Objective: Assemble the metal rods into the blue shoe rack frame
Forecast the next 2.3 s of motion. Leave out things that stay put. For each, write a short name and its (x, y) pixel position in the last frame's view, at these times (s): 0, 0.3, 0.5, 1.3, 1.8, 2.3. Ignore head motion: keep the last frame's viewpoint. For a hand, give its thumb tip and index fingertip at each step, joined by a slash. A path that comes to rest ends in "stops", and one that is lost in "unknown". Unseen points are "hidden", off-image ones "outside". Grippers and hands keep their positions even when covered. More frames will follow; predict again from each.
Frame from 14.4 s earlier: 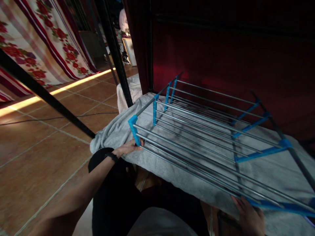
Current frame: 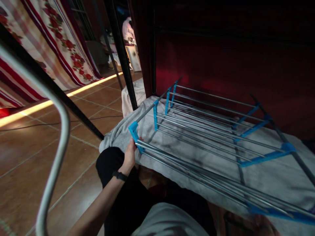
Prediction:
left hand: (132, 139)/(140, 139) (130, 137)/(133, 132) (135, 135)/(137, 130) (130, 126)/(142, 125) (131, 125)/(141, 124) (132, 125)/(138, 118)

